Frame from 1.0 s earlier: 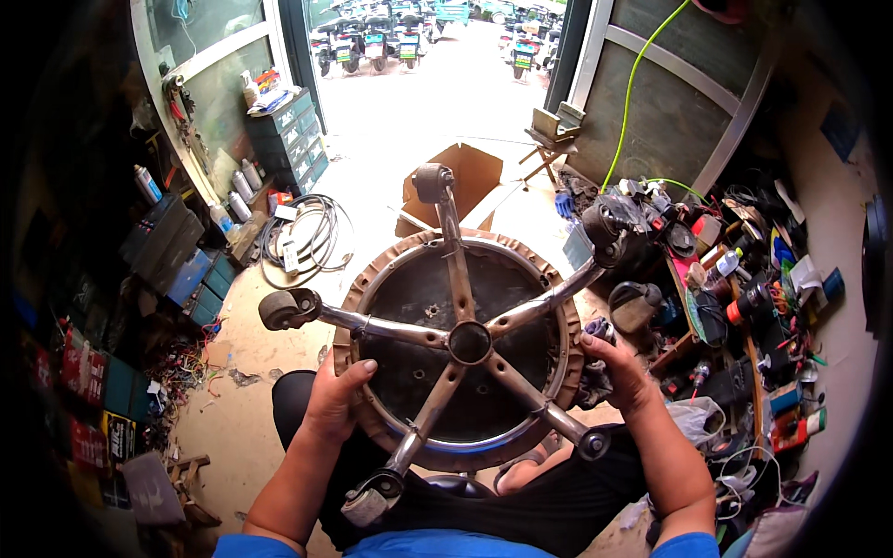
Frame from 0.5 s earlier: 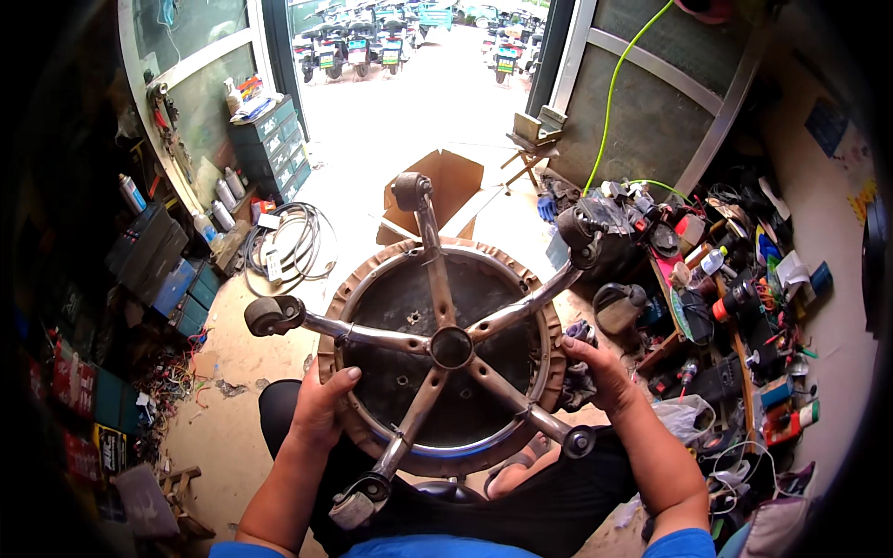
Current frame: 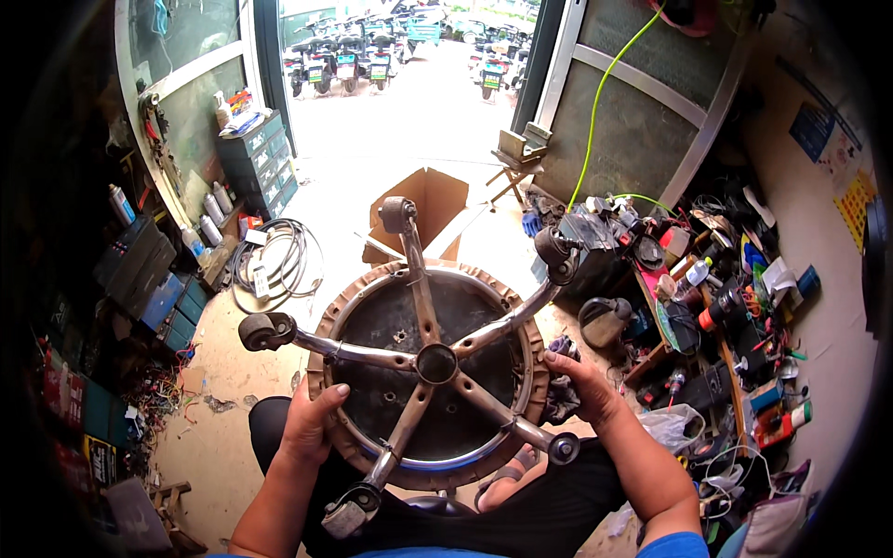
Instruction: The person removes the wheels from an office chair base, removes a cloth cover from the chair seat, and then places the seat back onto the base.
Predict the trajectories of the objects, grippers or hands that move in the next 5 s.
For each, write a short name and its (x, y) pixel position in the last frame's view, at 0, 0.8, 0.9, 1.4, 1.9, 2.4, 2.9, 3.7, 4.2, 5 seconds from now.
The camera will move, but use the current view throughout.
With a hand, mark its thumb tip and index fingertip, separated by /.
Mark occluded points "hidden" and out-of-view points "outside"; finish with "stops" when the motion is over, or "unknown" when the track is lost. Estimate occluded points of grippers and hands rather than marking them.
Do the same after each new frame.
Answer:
round stool with chrome five-leg wheeled base: (428, 372) (443, 380) (438, 381) (438, 377) (433, 377) (453, 390) (449, 374) (446, 394) stops
crumpled purple patterned cloth: (561, 381) (567, 378) (560, 376) (552, 379) (544, 395) (553, 393) (550, 373) (528, 350) (434, 305) (431, 329)
left hand: (346, 391)/(350, 356) (361, 376)/(370, 371) (361, 377)/(371, 372) (365, 378)/(360, 362) (352, 370)/(358, 369) (393, 376)/(404, 380) (419, 381)/(402, 385) (433, 381)/(420, 377) (443, 322)/(433, 302) (428, 338)/(418, 319)
right hand: (550, 354)/(538, 357) (549, 360)/(544, 365) (548, 363)/(538, 366) (537, 369)/(536, 373) (521, 365)/(515, 372) (542, 364)/(541, 369) (539, 353)/(542, 358) (521, 329)/(521, 328) (486, 311)/(443, 320) (380, 258)/(399, 242)

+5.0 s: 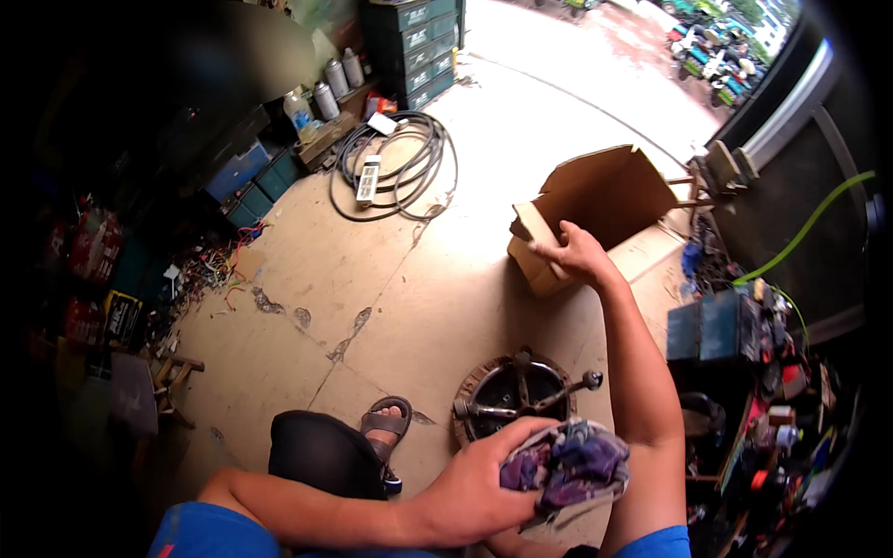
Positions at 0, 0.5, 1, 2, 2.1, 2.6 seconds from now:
crumpled purple patterned cloth: (569, 467) (535, 388) (350, 470) hidden hidden hidden
open brown cardboard box: (593, 223) (615, 234) (730, 367) (74, 127) (76, 114) hidden
left hand: (562, 490)/(559, 428) (532, 405)/(511, 370) (361, 497)/(350, 448) unknown
right hand: (534, 246)/(562, 226) (568, 259)/(574, 248) (680, 509)/(685, 489) unknown

